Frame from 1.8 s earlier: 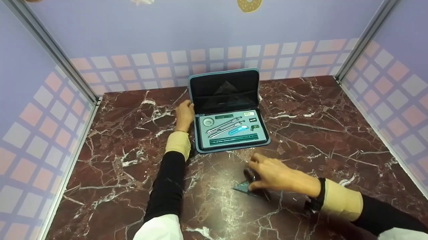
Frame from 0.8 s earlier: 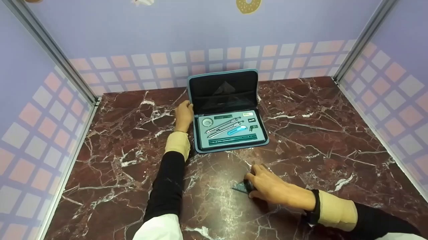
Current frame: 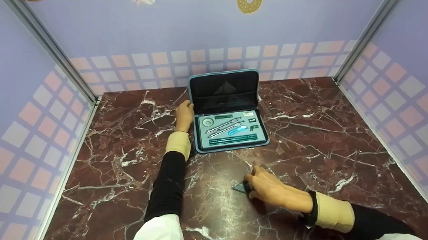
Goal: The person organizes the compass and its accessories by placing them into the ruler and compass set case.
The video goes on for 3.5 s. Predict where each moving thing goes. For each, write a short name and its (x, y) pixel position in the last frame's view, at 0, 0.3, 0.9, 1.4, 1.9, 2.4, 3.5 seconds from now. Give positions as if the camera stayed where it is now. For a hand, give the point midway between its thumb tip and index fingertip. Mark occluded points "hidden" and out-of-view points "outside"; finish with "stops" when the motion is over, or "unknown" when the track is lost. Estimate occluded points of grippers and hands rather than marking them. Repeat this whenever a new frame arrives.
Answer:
clear teal triangular set square: (246, 188) (246, 188) (246, 188) (246, 189) (246, 189) (244, 173) (233, 89)
right hand: (246, 186) (246, 185) (246, 186) (246, 186) (248, 186) (242, 168) (238, 84)

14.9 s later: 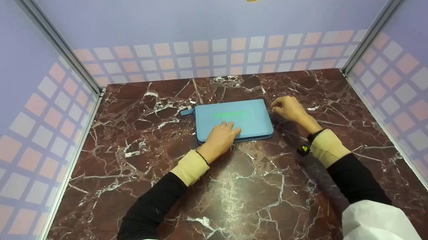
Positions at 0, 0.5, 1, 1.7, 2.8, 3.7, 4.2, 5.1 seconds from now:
right hand: (270, 106) (266, 99) (263, 100) (265, 102) (277, 124) (266, 141) (249, 144) (239, 144)

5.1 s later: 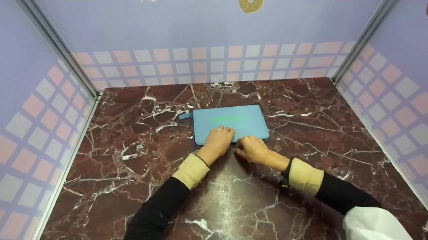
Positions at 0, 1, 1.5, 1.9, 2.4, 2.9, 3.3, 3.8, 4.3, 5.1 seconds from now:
left hand: (227, 133) (227, 136) (235, 140) (235, 139) (238, 138) (235, 139) (231, 141) (218, 143) (203, 145) (193, 142)
right hand: (236, 147) (249, 136) stops

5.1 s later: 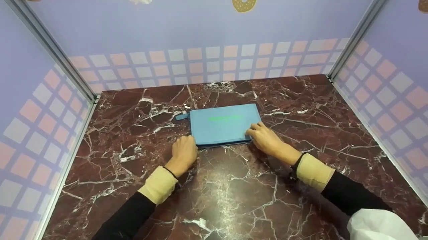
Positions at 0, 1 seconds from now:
left hand: (191, 142) (185, 134)

